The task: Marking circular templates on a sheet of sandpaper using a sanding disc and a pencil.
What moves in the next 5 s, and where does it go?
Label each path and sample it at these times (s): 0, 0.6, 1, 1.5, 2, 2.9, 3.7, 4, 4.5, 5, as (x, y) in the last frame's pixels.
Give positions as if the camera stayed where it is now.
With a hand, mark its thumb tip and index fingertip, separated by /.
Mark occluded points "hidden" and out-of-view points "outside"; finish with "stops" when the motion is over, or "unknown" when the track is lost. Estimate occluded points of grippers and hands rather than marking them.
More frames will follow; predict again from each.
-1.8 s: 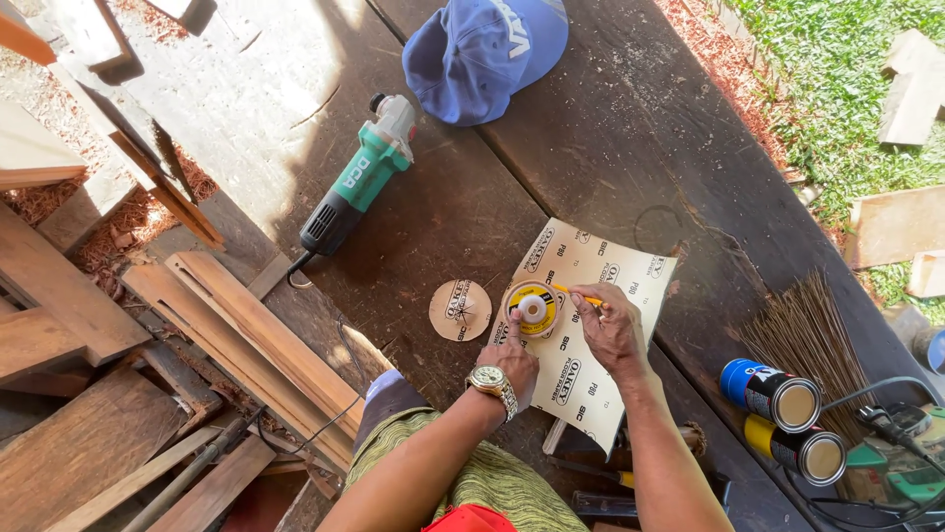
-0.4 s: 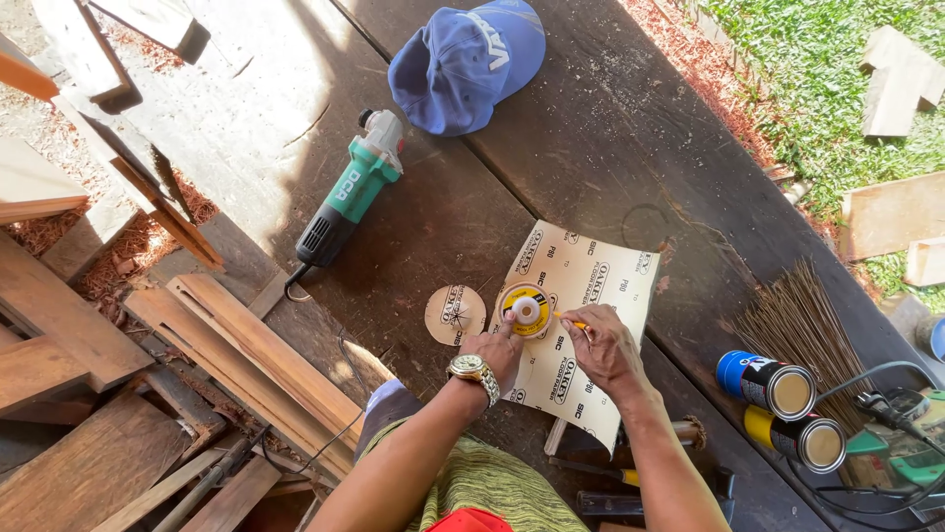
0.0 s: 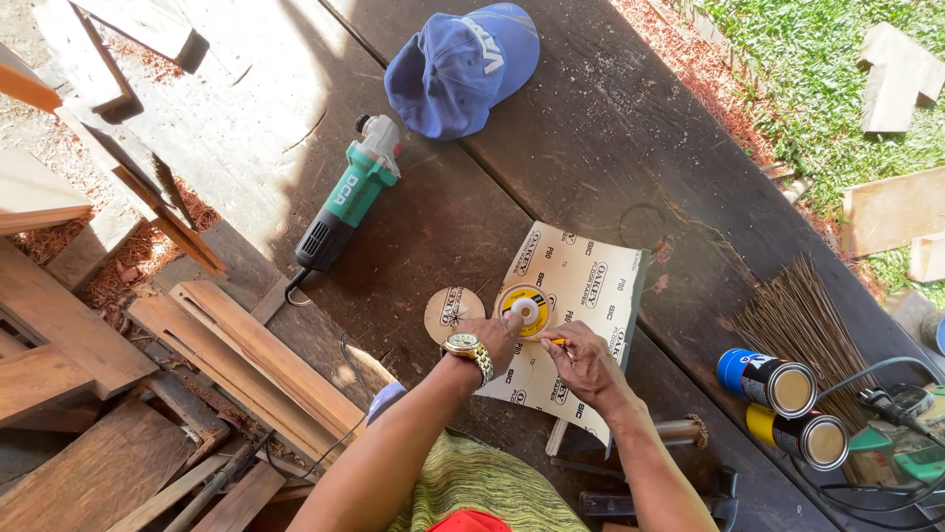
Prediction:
yellow pencil: (549, 340) (542, 348) (537, 345) (564, 326) (535, 281) (491, 316) (532, 306) (532, 308) (533, 310) (583, 292)
left hand: (509, 331)/(505, 325) (506, 338)/(507, 321) (506, 333)/(499, 336) (516, 357)/(511, 359) (531, 358)/(529, 358) (541, 365)/(528, 343) (534, 368)/(524, 359) (531, 368)/(523, 359) (527, 363)/(492, 319) (510, 374)/(505, 374)
right hand: (547, 345)/(543, 337) (534, 351)/(529, 339) (531, 349)/(527, 337) (562, 327)/(561, 319) (531, 281)/(529, 275) (491, 317)/(488, 311) (528, 307)/(528, 299) (528, 311)/(526, 303) (533, 313)/(530, 305) (576, 298)/(570, 297)

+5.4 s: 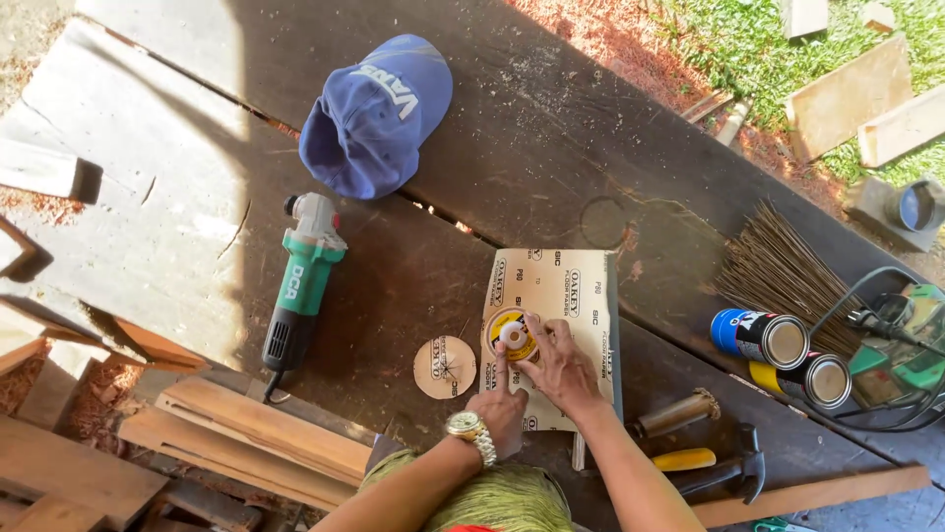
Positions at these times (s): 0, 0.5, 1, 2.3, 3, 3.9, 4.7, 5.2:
yellow sanding disc with white hub: (512, 334) (517, 288) (513, 280) (514, 275) (514, 275) (512, 272) stops
left hand: (511, 415)/(513, 403) (492, 423)/(513, 380) (493, 421)/(513, 379) (496, 415)/(514, 377) (496, 412)/(513, 376) (520, 327)/(515, 287) (523, 334)/(518, 321) (520, 331)/(520, 324)
right hand: (516, 365)/(531, 312) (518, 322)/(534, 270) (516, 315)/(530, 261) (513, 309)/(530, 259) (523, 300)/(533, 257) (525, 295)/(534, 251) (500, 244)/(500, 247) (501, 245)/(502, 245)

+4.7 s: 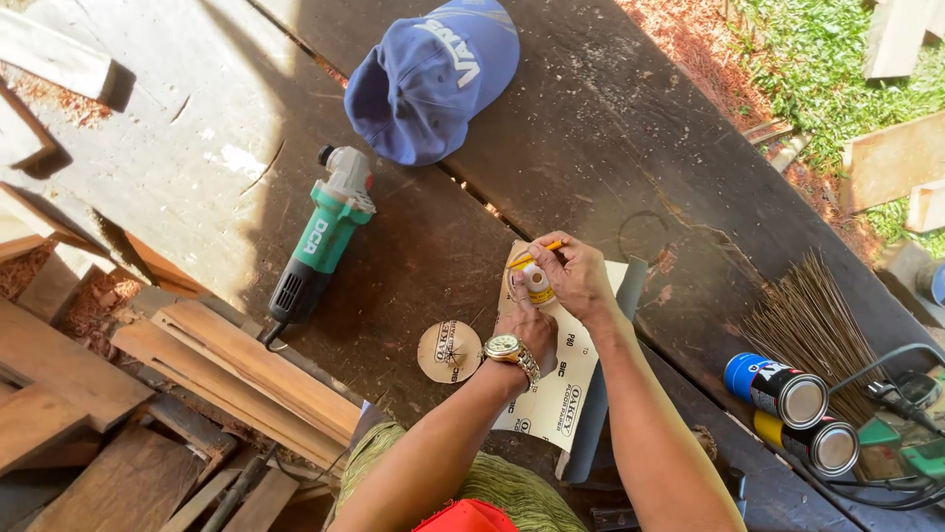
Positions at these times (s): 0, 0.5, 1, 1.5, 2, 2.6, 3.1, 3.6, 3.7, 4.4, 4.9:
yellow pencil: (534, 254) (536, 254) (574, 262) (582, 294) (576, 308) (557, 315) (551, 315) (549, 319) (546, 317) (594, 295) (576, 269)
left hand: (540, 342)/(536, 326) (538, 339)/(538, 331) (542, 332)/(538, 318) (535, 322)/(535, 309) (530, 304)/(525, 284) (536, 297)/(520, 287) (529, 296)/(517, 285) (524, 293)/(511, 284) (524, 293)/(510, 286) (517, 302)/(514, 278) (534, 312)/(528, 311)
right hand: (536, 247)/(535, 249) (537, 250)/(538, 249) (566, 259)/(565, 254) (573, 289)/(576, 285) (570, 307)/(572, 306) (545, 312)/(545, 303) (535, 307)/(538, 297) (535, 313)/(536, 302) (538, 315)/(538, 306) (592, 292)/(593, 288) (571, 265)/(570, 261)

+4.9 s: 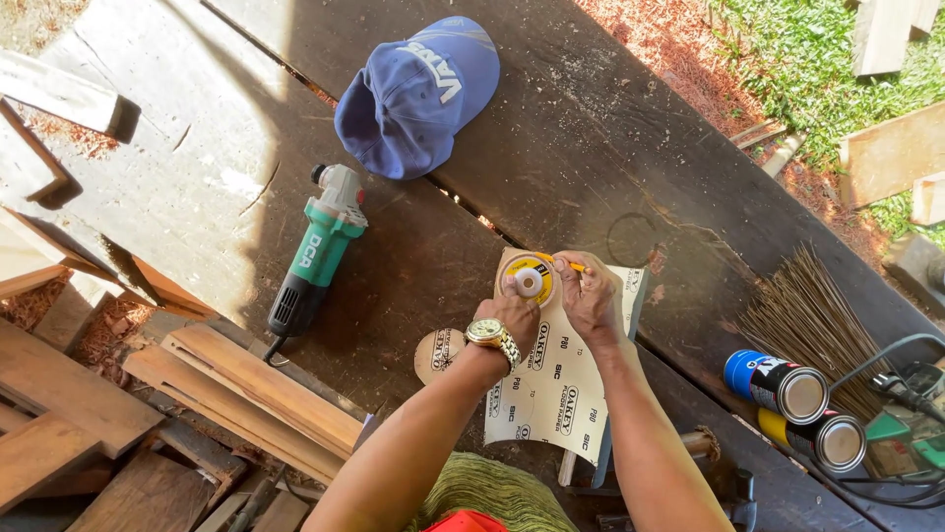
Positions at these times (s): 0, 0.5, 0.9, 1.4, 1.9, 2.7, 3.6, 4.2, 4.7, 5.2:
yellow sanding disc with white hub: (527, 281) (526, 285) (528, 284) (524, 281) (524, 279) (525, 277) (562, 277) (594, 285) stops
yellow pencil: (565, 263) (517, 271) (545, 268) (544, 281) (543, 285) hidden hidden hidden hidden hidden
left hand: (530, 309)/(524, 310) (538, 322)/(520, 305) (533, 324)/(526, 327) (520, 329)/(514, 329) (522, 328)/(517, 329) (522, 333)/(517, 309) (513, 344)/(526, 312) (511, 345)/(526, 315) (513, 344)/(530, 313) (549, 361)/(548, 326)
right hand: (560, 259)/(559, 256) (516, 269)/(513, 266) (542, 266)/(538, 264) (541, 280)/(542, 274) (540, 286)/(539, 279) (522, 314)/(549, 256) (544, 311)/(589, 257) (577, 322)/(614, 264) stops

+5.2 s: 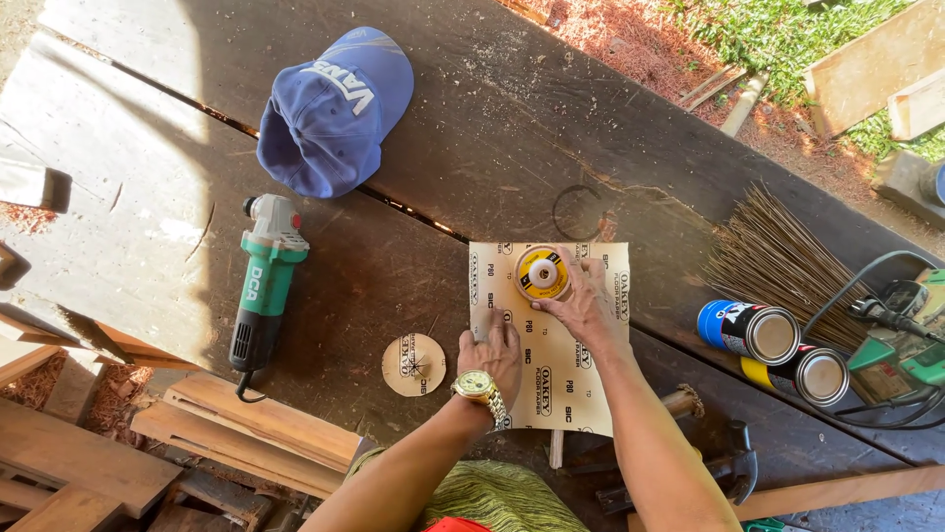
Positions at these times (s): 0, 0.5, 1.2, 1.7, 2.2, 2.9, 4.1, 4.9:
yellow pencil: hidden hidden hidden hidden (595, 281) (527, 248) (556, 253) (572, 306)
left hand: (508, 356)/(504, 321) (518, 348)/(514, 313) (535, 324)/(537, 283) (532, 326)/(546, 282) (525, 323)/(543, 282) (529, 318)/(542, 282) stops
right hand: (532, 312)/(558, 247) (532, 307)/(560, 246) (539, 296)/(556, 240) (538, 295)/(552, 241) (587, 244)/(584, 240) (529, 246)/(530, 239) (553, 256)/(550, 246) (566, 309)/(568, 303)

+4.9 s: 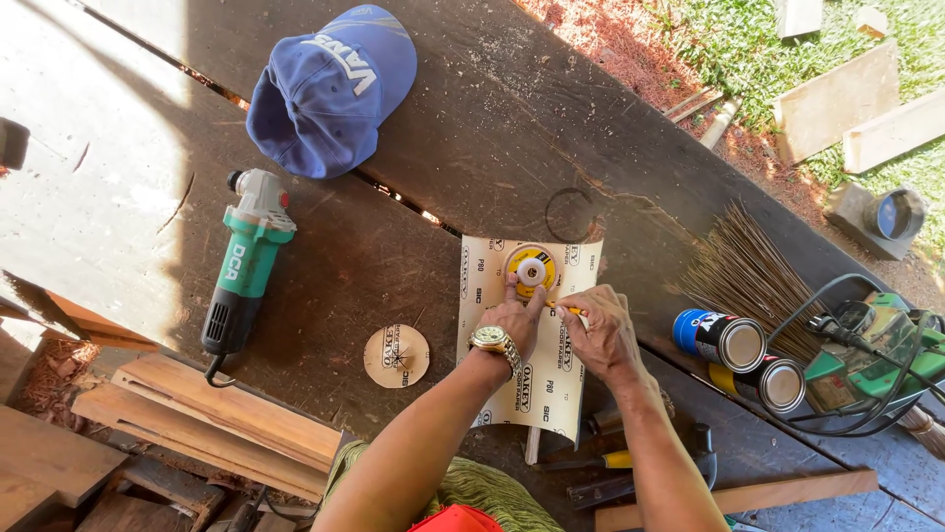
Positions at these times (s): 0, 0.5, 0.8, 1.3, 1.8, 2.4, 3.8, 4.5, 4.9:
yellow pencil: (567, 309) (561, 308) (564, 307) (592, 288) (569, 246) (513, 256) (557, 264) (551, 275) (547, 274)
left hand: (524, 316)/(539, 285) (514, 305)/(522, 271) (513, 307)/(526, 267) (520, 306)/(537, 283) (536, 316)/(530, 323) (545, 318)/(535, 320) (534, 336)/(524, 331) (538, 327)/(517, 306) (539, 330)/(526, 323)
right hand: (561, 311)/(563, 306) (556, 312)/(559, 305) (559, 310)/(561, 305) (588, 286)/(591, 287) (568, 246)/(569, 243) (516, 256)/(516, 252) (558, 261)/(558, 258) (546, 277)/(551, 269) (542, 275)/(545, 271)

